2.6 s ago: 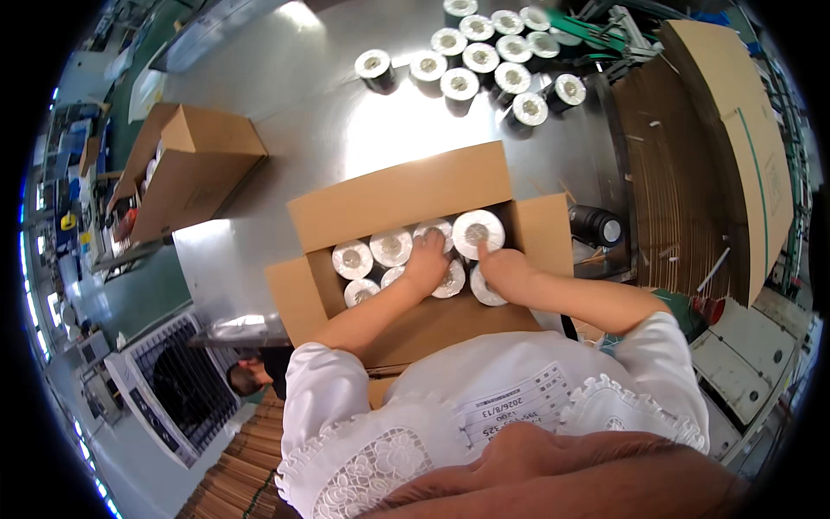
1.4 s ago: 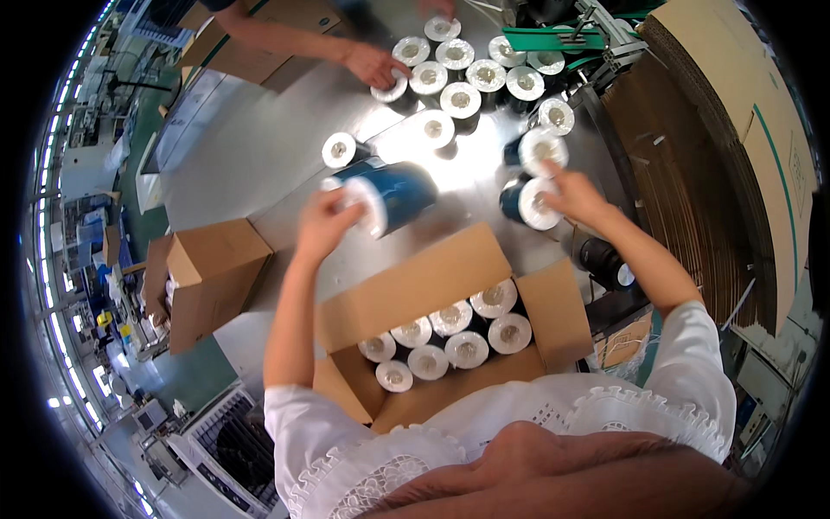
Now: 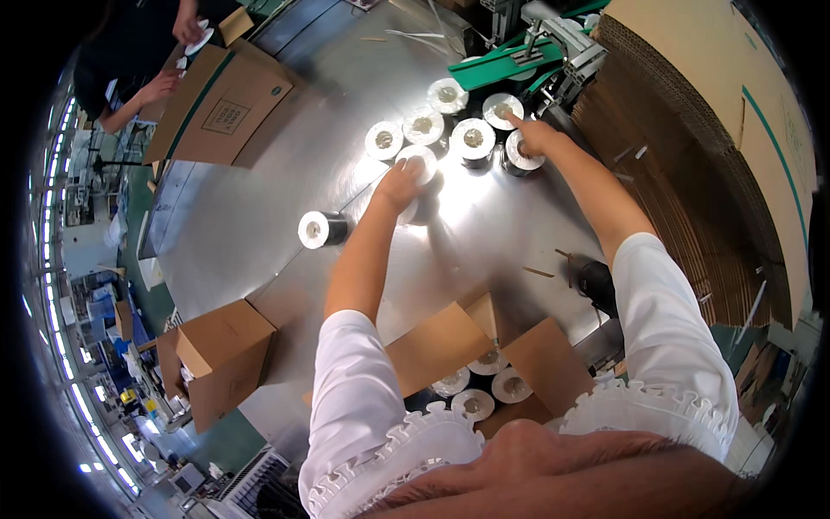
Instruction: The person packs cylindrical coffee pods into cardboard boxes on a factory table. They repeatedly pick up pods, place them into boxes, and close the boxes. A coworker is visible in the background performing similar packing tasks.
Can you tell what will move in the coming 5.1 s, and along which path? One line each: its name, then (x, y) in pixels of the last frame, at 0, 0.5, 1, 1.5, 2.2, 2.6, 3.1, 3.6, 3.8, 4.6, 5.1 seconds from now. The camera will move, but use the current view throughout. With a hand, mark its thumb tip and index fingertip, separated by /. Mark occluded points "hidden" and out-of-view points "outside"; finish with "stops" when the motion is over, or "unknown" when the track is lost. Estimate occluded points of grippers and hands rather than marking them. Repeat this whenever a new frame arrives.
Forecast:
brown cardboard box: (460, 370) (460, 370) (460, 370) (444, 381) (434, 357) (330, 404) (251, 411) stops
brown cardboard box: (739, 130) (739, 130) (739, 130) (739, 130) (739, 130) (739, 130) (739, 130) (773, 127) (762, 113) outside (467, 467)
pair of blue rolls with white ends: (414, 184) (352, 300) (462, 396) (465, 394) hidden hidden hidden hidden hidden hidden hidden
pair of blue rolls with white ends: (514, 132) (546, 198) (517, 402) (514, 373) hidden hidden hidden hidden hidden hidden hidden
left hand: (415, 190)/(424, 185) (330, 331)/(321, 303) (471, 418)/(470, 406) (368, 467)/(343, 458) (396, 350)/(369, 340) (404, 414)/(342, 413) (331, 366)/(279, 361) (736, 223)/(779, 172) (733, 213)/(763, 146) outside (397, 496)/(371, 506)
right hand: (528, 151)/(506, 114) (559, 218)/(558, 179) (529, 421)/(510, 395) (561, 339)/(566, 319) (515, 373)/(518, 347) (408, 414)/(403, 404) (549, 393)/(537, 392) (639, 389)/(631, 385) (658, 389)/(654, 385) outside (590, 422)/(581, 424)

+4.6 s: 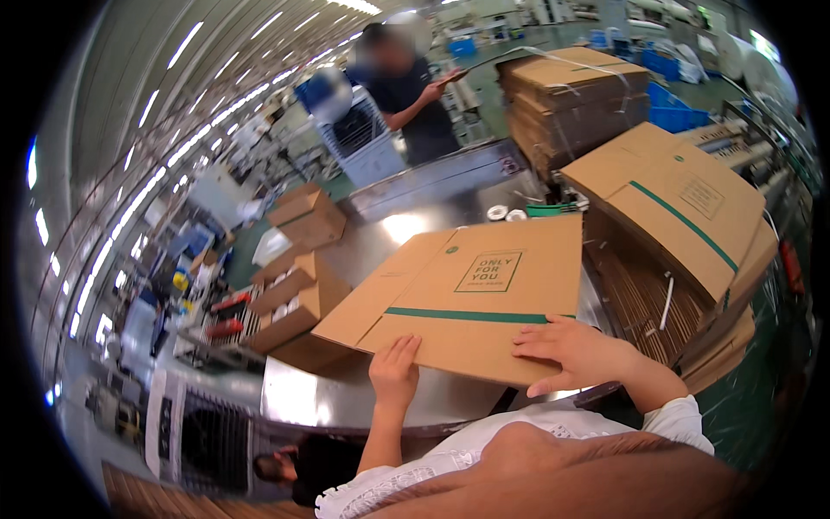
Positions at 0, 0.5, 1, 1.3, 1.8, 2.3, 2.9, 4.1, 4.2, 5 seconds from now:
brown cardboard box: (460, 296) (439, 370) (432, 367) (430, 364) (460, 349) (468, 394) (455, 366) (460, 355) (454, 343) (420, 363)
left hand: (409, 355)/(416, 339) (390, 358)/(375, 340) (377, 342)/(370, 330) (339, 381)/(325, 379) (404, 395)/(399, 397) (411, 414)/(384, 374) (371, 381)/(360, 374) (424, 412)/(414, 384) (424, 390)/(412, 381) (387, 365)/(388, 344)
right hand: (534, 392)/(524, 348) (530, 319)/(523, 312) (516, 362)/(494, 346) (520, 360)/(522, 364) (499, 352)/(505, 352) (504, 401)/(507, 397) (502, 376)/(505, 377) (493, 372)/(496, 373) (502, 333)/(502, 331) (489, 339)/(496, 334)

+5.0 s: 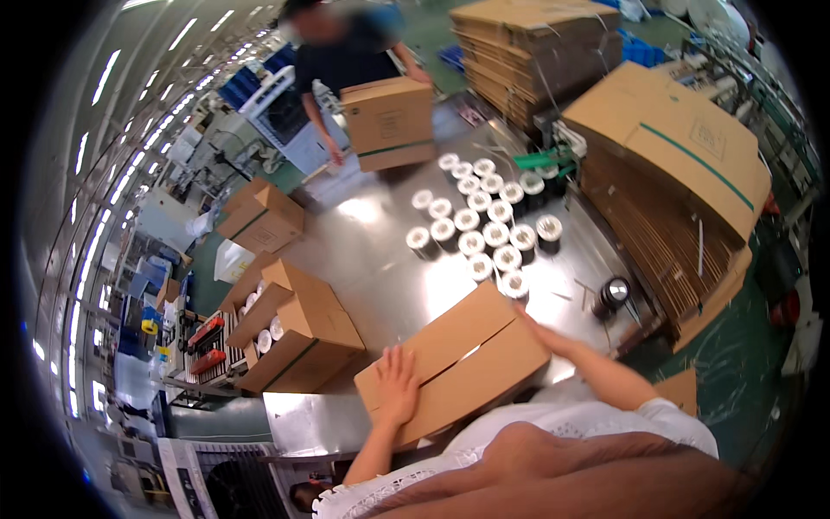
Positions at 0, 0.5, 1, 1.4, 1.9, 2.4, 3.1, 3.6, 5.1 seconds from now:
brown cardboard box: (454, 363) (472, 341) (518, 336) (532, 345) (527, 343) (515, 342) (509, 329) stops
pair of blue rolls with white ends: hidden hidden hidden hidden hidden (492, 268) (498, 277) (435, 264) (456, 336)
pair of blue rolls with white ends: hidden hidden hidden hidden hidden (551, 219) (556, 225) (570, 184) (482, 326)
pair of blue rolls with white ends: hidden hidden hidden hidden hidden hidden (510, 257) (510, 257) (467, 264)
left hand: (416, 375)/(409, 351) (397, 385)/(410, 380) (437, 365)/(429, 368) (429, 375)/(420, 377) (464, 332)/(444, 316) (499, 299)/(490, 317) (512, 280)/(495, 274) (423, 271)/(427, 270) (477, 258)/(466, 258)
right hand: (522, 316)/(522, 305) (483, 332)/(472, 315) (510, 369)/(500, 344) (617, 300)/(623, 291) (580, 325)/(577, 313) (581, 334)/(580, 318) (558, 244)/(560, 220) (602, 219)/(596, 190) (523, 289)/(533, 284)

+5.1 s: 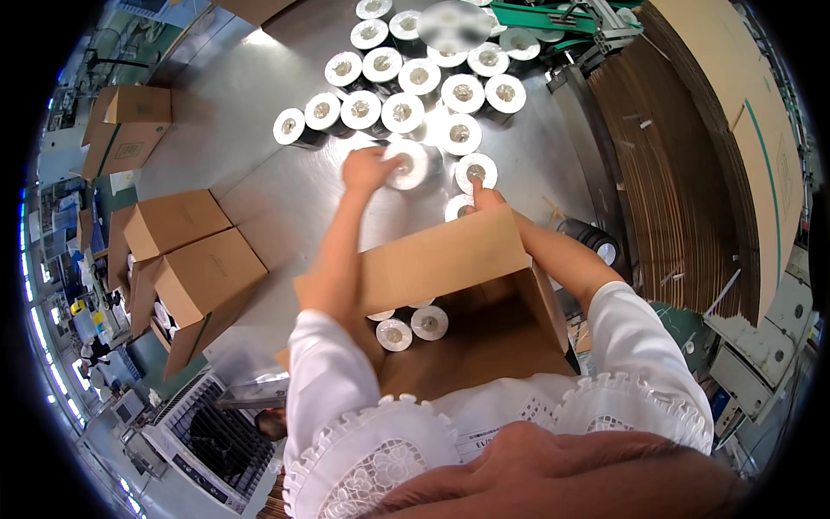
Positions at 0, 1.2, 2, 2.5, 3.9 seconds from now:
pair of blue rolls with white ends: (386, 165) (444, 299) (444, 299) (444, 299) hidden
pair of blue rolls with white ends: (469, 192) (485, 287) (485, 287) (485, 287) hidden
pair of blue rolls with white ends: hidden hidden (360, 220) (349, 339) (348, 336)
pair of blue rolls with white ends: hidden (517, 119) (592, 133) (390, 332) (384, 325)
left hand: (403, 160)/(386, 154) (450, 233)/(458, 207) (331, 242)/(336, 203) (361, 343)/(360, 337) (417, 353)/(421, 325)
right hand: (468, 198)/(481, 186) (521, 182)/(523, 162) (593, 182)/(609, 135) (404, 340)/(393, 310) (575, 291)/(579, 246)

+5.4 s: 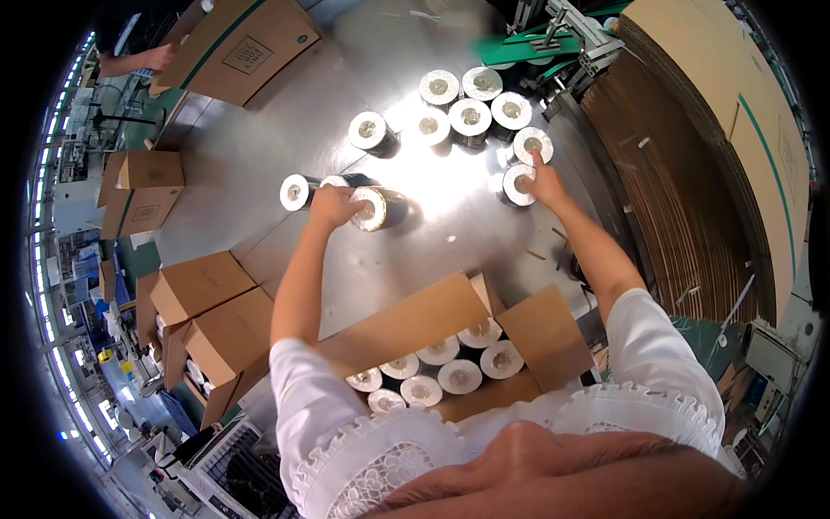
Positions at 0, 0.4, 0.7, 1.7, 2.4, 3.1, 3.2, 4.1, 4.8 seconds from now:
brown cardboard box: (447, 357) (447, 357) (447, 357) (447, 357) (447, 357) (447, 357) (447, 357) (400, 379) (304, 464)
pair of blue rolls with white ends: (361, 202) (349, 415) (356, 412) hidden (353, 412) (353, 412) (353, 412) hidden hidden
pair of blue rolls with white ends: (527, 165) (567, 186) (429, 411) (392, 401) (392, 401) (392, 401) (392, 401) hidden hidden
pair of blue rolls with white ends: hidden hidden hidden (403, 130) (385, 192) (441, 374) (443, 378) hidden hidden
pair of blue rolls with white ends: hidden hidden hidden (476, 154) (477, 205) (500, 384) (493, 365) hidden hidden
left hand: (361, 205)/(350, 194) (319, 419)/(322, 406) (365, 426)/(365, 410) (415, 151)/(406, 127) (386, 200)/(384, 182) (448, 386)/(449, 373) (449, 392)/(453, 375) (386, 350)/(361, 338) (393, 401)/(339, 399)
right hand: (528, 182)/(536, 153) (584, 221)/(606, 170) (451, 422)/(431, 390) (497, 149)/(512, 131) (485, 215)/(476, 185) (518, 397)/(500, 368) (505, 378)/(489, 352) (511, 344)/(519, 300) (397, 406)/(388, 377)

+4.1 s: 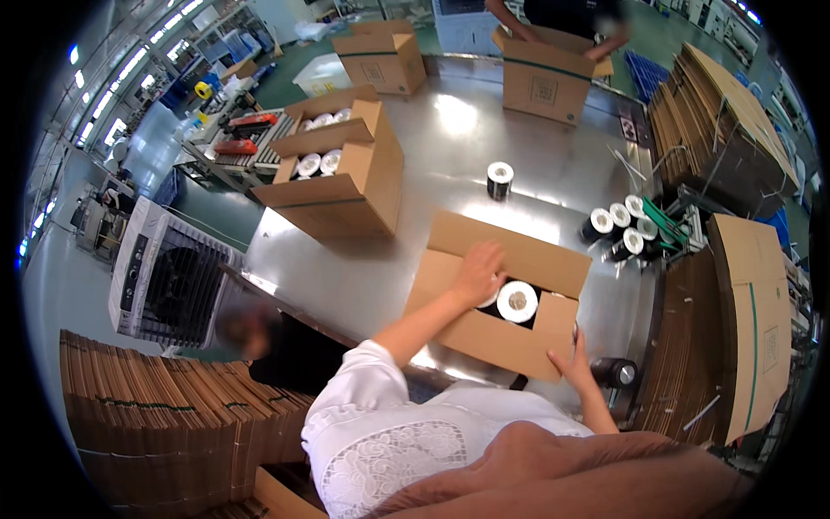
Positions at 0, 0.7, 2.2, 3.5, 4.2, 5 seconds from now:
brown cardboard box: (495, 296) (366, 276) (335, 238) stops
brown cardboard box: (755, 318) (755, 318) (755, 318) (620, 328) (513, 328) (539, 328)
left hand: (503, 274)/(501, 252) (447, 322)/(413, 285) (684, 323)/(707, 312) (460, 344)/(454, 331) (452, 257)/(438, 259) (480, 396)/(461, 378)
right hand: (555, 348)/(578, 324) (452, 324)/(452, 310) (546, 405)/(551, 400) (652, 412)/(662, 407) (596, 361)/(592, 338) (561, 352)/(559, 353)

